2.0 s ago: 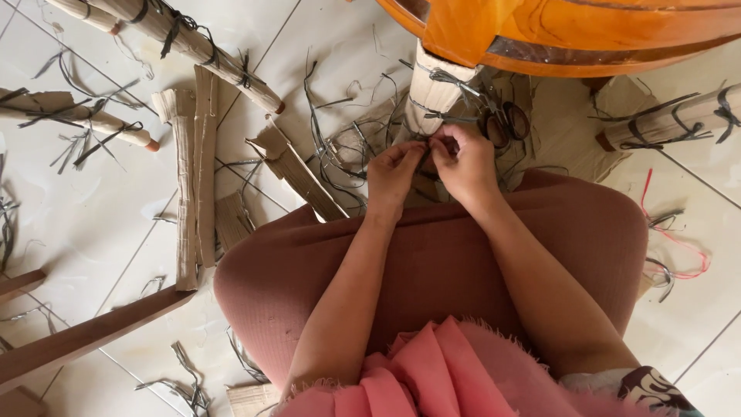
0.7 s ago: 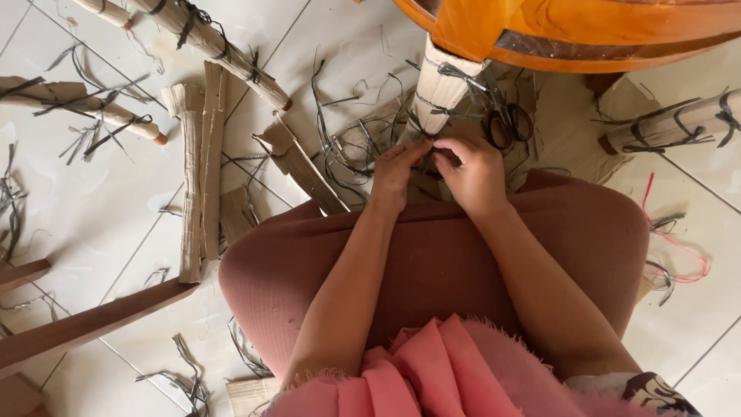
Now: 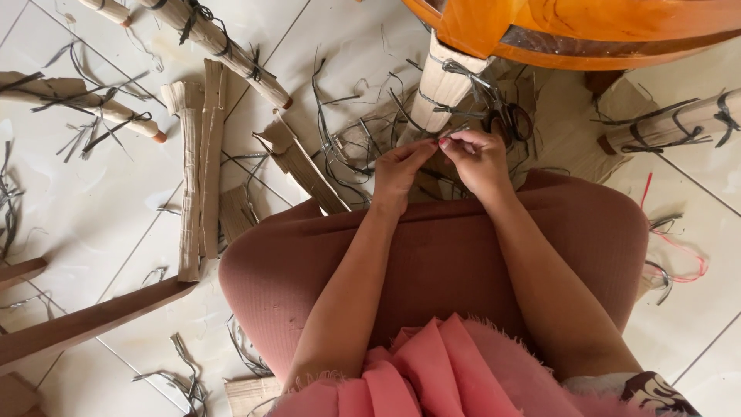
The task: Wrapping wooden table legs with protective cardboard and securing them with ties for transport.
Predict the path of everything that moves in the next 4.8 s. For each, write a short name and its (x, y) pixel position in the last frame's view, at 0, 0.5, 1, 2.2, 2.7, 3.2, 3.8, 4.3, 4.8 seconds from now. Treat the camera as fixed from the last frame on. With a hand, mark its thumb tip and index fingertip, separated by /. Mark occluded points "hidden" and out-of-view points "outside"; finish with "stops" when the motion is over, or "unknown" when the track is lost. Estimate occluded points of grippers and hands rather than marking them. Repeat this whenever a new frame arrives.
dark grey plastic tie: hidden hidden hidden hidden hidden (501, 128) (465, 108) (444, 112) (445, 118)
left hand: (437, 139)/(432, 138) (432, 144)/(430, 140) (425, 141)/(428, 143) (462, 241)/(442, 236) (453, 245)/(441, 221) (436, 212)/(413, 223) (390, 105)/(393, 104) (386, 111)/(391, 100) (382, 111)/(393, 99)
right hand: (445, 143)/(449, 140) (449, 145)/(445, 142) (439, 144)/(439, 144) (444, 167)/(444, 165) (423, 170)/(423, 172) (510, 136)/(501, 128) (472, 85)/(467, 97) (460, 102)/(465, 119) (463, 103)/(465, 116)

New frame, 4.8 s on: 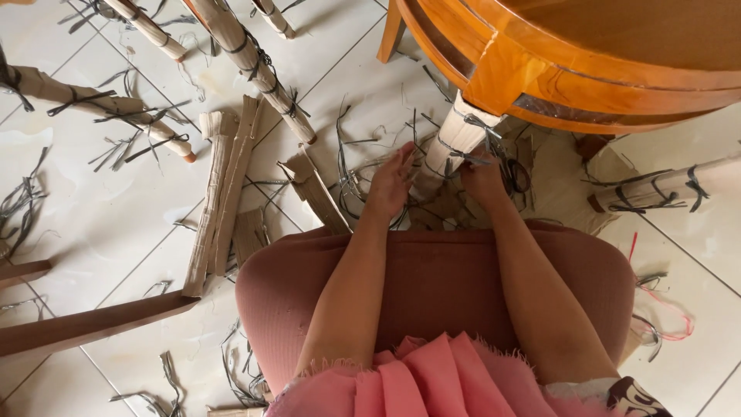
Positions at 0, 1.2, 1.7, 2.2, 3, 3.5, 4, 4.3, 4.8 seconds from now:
dark grey plastic tie: (454, 162) (432, 196) (432, 205) (432, 196) (431, 203) (430, 195) (428, 191) (430, 180) (438, 179)
left hand: (401, 150)/(410, 141) (417, 187)/(420, 191) (431, 199)/(427, 198) (439, 190)/(429, 185) (436, 203)/(430, 200) (404, 199)/(410, 203) (390, 174)/(392, 178) (408, 177)/(407, 182) (434, 179)/(433, 178)
right hand: (469, 152)/(471, 163) (452, 194)/(444, 194) (443, 207)/(438, 208) (433, 205)/(432, 207) (429, 193)/(426, 199) (462, 171)/(451, 184) (457, 181)/(458, 185) (455, 178)/(454, 179) (453, 179)/(451, 186)

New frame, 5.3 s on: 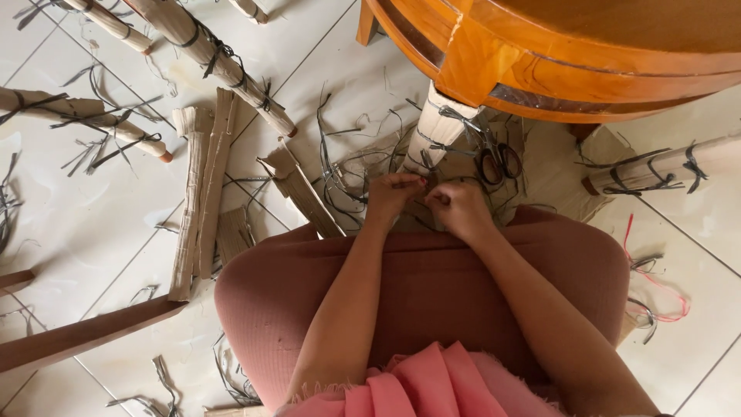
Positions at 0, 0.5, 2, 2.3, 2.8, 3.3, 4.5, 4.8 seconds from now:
round wooden table: (550, 50) (550, 50) (550, 50) (550, 50) (550, 50) (550, 50) (590, 1) (553, 19)
left hand: (427, 182)/(421, 179) (424, 184)/(419, 180) (421, 187)/(419, 185) (422, 187)/(420, 187) (418, 184)/(414, 181) (400, 177)/(405, 179) (433, 185)/(408, 140) (430, 185)/(404, 148)
right hand: (430, 198)/(427, 198) (434, 186)/(433, 183) (421, 188)/(427, 185) (423, 187)/(426, 185) (423, 194)/(423, 191) (437, 186)/(434, 185) (612, 114)/(604, 107) (527, 143)/(535, 121)

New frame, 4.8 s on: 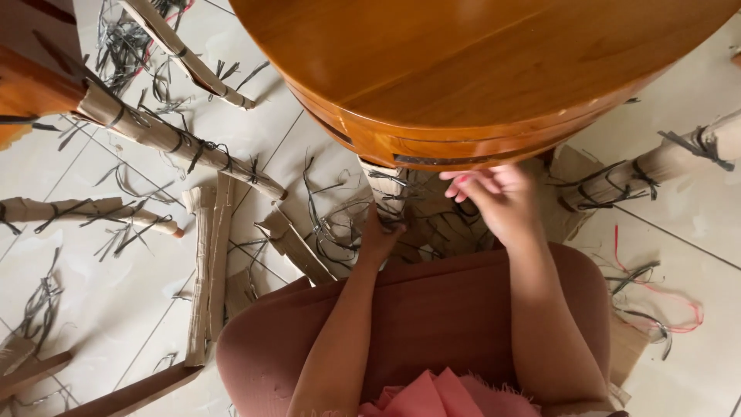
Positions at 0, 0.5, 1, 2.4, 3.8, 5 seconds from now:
round wooden table: (475, 72) (472, 72) (478, 72) (474, 81) (474, 91) (474, 91)
dark grey plastic tie: hidden hidden hidden hidden (383, 236) (438, 171)
left hand: (407, 225)/(379, 194) (398, 222)/(390, 201) (400, 222)/(393, 212) (417, 214)/(397, 193) (374, 229)/(374, 231) (368, 196)/(355, 190)
right hand: (463, 180)/(465, 161) (374, 226)/(389, 195) (382, 219)/(403, 180) (401, 202)/(418, 171) (391, 244)/(387, 241) (452, 172)/(450, 170)

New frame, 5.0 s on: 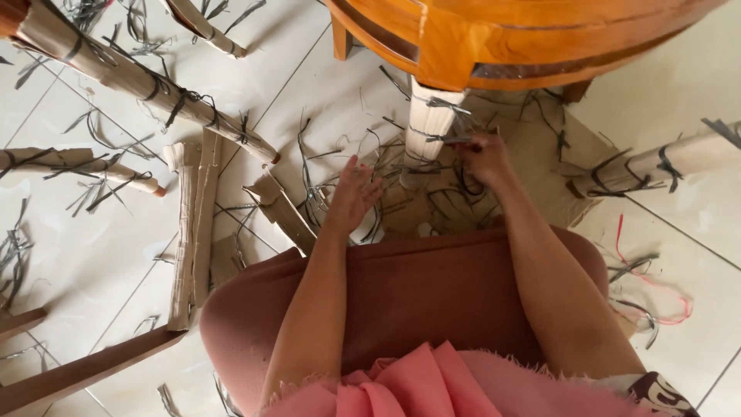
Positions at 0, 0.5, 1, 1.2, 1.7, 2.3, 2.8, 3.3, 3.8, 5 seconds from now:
dark grey plastic tie: (446, 144) (418, 170) (409, 171) (408, 172) (420, 194) (415, 189) (419, 189) (416, 193) (418, 198) (424, 178)
left hand: (369, 167)/(354, 158) (380, 165)/(381, 153) (366, 170)/(368, 163) (364, 178)/(375, 171) (415, 195)/(416, 196) (415, 197)/(413, 198) (419, 201)/(416, 201) (422, 202)/(420, 202) (405, 196)/(411, 202) (417, 181)/(422, 189)
right hand: (461, 146)/(458, 144) (458, 167)/(461, 170) (435, 188)/(435, 184) (431, 197)/(430, 195) (428, 202)/(428, 204) (420, 199)/(424, 191) (419, 192)/(427, 198) (419, 189)/(423, 201) (434, 200)/(430, 204) (441, 168)/(439, 169)

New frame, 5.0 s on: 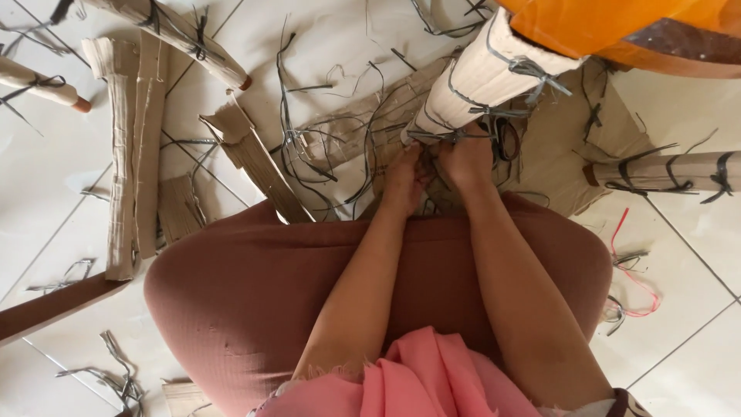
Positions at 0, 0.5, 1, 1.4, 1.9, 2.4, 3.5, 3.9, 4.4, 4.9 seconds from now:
left hand: (418, 140)/(422, 150) (429, 147)/(425, 144) (434, 146)/(431, 140) (442, 148)/(439, 144) (432, 145)/(431, 147) (432, 146)/(430, 147) (425, 149)/(420, 146) (426, 149)/(416, 147) (418, 149)/(414, 150) (422, 153)/(428, 144)
right hand: (452, 131)/(449, 131) (467, 155)/(465, 164) (437, 180)/(431, 181) (436, 179)/(430, 178) (442, 148)/(443, 145) (429, 159)/(432, 155) (430, 156)/(434, 149) (425, 147)/(426, 147) (430, 152)/(437, 144) (431, 150)/(445, 139)

